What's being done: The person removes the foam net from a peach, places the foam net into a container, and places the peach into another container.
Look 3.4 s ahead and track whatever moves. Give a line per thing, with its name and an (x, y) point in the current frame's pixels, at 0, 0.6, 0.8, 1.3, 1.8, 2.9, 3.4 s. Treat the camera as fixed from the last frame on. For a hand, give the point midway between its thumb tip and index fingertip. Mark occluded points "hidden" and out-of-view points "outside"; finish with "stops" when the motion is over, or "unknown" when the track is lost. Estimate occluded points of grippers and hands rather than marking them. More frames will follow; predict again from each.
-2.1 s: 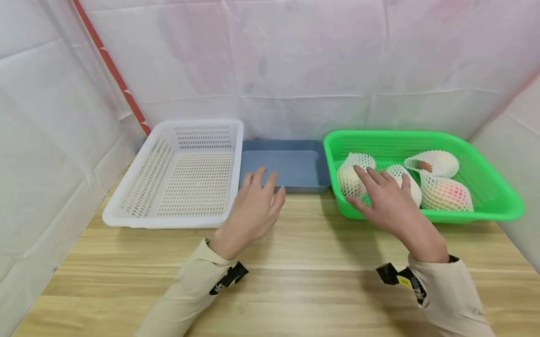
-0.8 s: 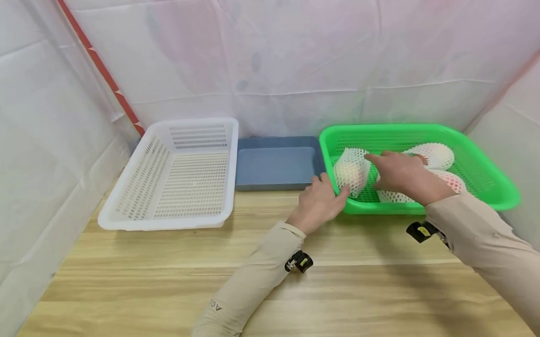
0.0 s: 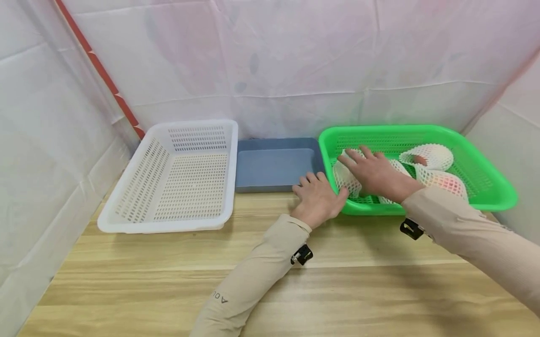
yellow-pink peach: (348, 178) (348, 180) (349, 181) (351, 183) (350, 183) (352, 172) (354, 168)

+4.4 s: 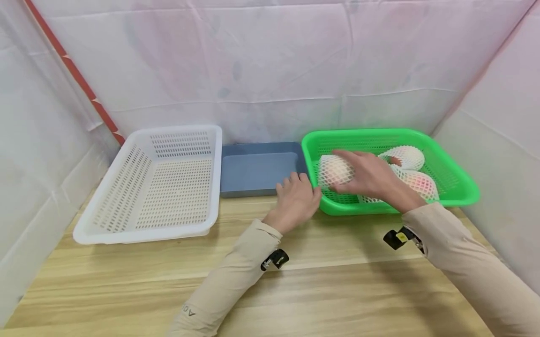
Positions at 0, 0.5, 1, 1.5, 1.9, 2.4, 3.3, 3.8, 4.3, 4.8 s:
yellow-pink peach: (338, 172) (337, 174) (320, 181) (304, 196) (290, 221) (277, 234) (261, 236) stops
white foam net: (337, 172) (335, 174) (319, 181) (302, 196) (287, 221) (275, 234) (267, 234) stops
left hand: (321, 189) (306, 183) (289, 189) (280, 203) (263, 226) (250, 230) (252, 237) stops
right hand: (343, 170) (340, 171) (324, 181) (306, 196) (292, 223) (280, 235) (281, 235) (290, 227) (291, 227) unknown

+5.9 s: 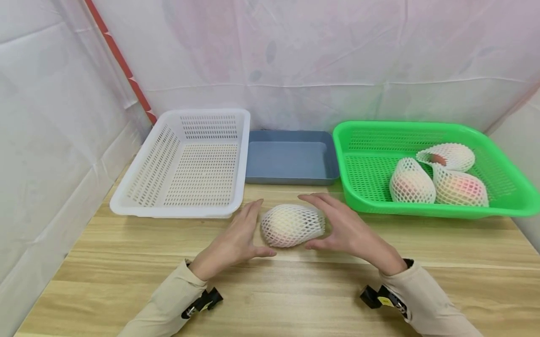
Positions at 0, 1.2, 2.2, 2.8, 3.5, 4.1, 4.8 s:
yellow-pink peach: (282, 226) (284, 227) (298, 213) (308, 176) (296, 157) (294, 161) (291, 164)
white foam net: (292, 225) (290, 227) (304, 213) (317, 177) (305, 158) (303, 160) (303, 163)
left hand: (276, 227) (276, 227) (280, 223) (282, 179) (273, 156) (279, 157) (285, 160)
right hand: (311, 224) (300, 230) (313, 215) (327, 178) (313, 154) (311, 158) (309, 160)

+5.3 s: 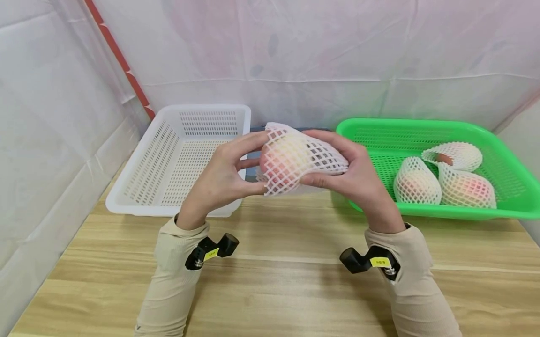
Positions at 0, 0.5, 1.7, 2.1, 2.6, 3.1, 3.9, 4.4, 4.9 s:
yellow-pink peach: (284, 162) (279, 163) (266, 167) (265, 165) (261, 164) (253, 162) (250, 160) stops
white foam net: (301, 160) (299, 161) (300, 162) (302, 161) (309, 154) (308, 152) (291, 162) (287, 160) (284, 158)
left hand: (282, 162) (281, 165) (276, 166) (275, 164) (278, 163) (270, 161) (266, 159) stops
right hand: (312, 156) (313, 156) (315, 157) (317, 152) (328, 142) (329, 138) (307, 150) (301, 148) (296, 154)

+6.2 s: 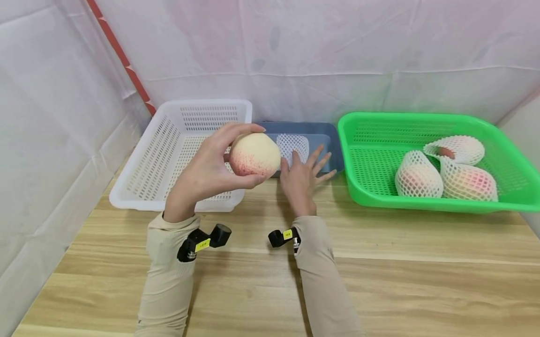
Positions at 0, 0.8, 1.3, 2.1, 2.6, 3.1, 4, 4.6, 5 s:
yellow-pink peach: (255, 157) (252, 158) (251, 159) (247, 160) (236, 167) (222, 169) (215, 182) stops
left hand: (271, 156) (269, 155) (268, 156) (263, 157) (251, 165) (236, 166) (226, 177) stops
right hand: (298, 155) (309, 151) (303, 153) (318, 143) (342, 146) (340, 150) (295, 167) stops

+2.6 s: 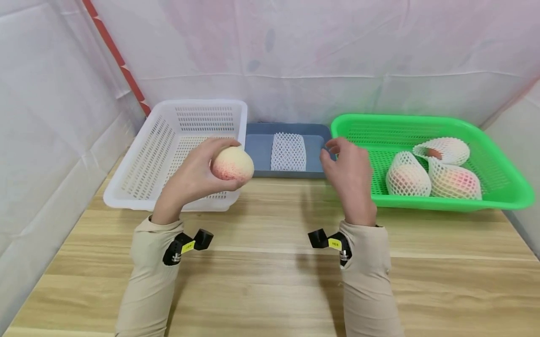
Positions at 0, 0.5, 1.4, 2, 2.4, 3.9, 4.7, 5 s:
yellow-pink peach: (233, 167) (219, 168) (211, 181) (213, 184) (212, 185) (193, 186) stops
left hand: (247, 164) (233, 165) (222, 176) (225, 180) (224, 178) (270, 149) (341, 167) (354, 176)
right hand: (336, 147) (333, 150) (290, 168) (290, 166) (290, 164) (331, 148) (426, 159) (422, 174)

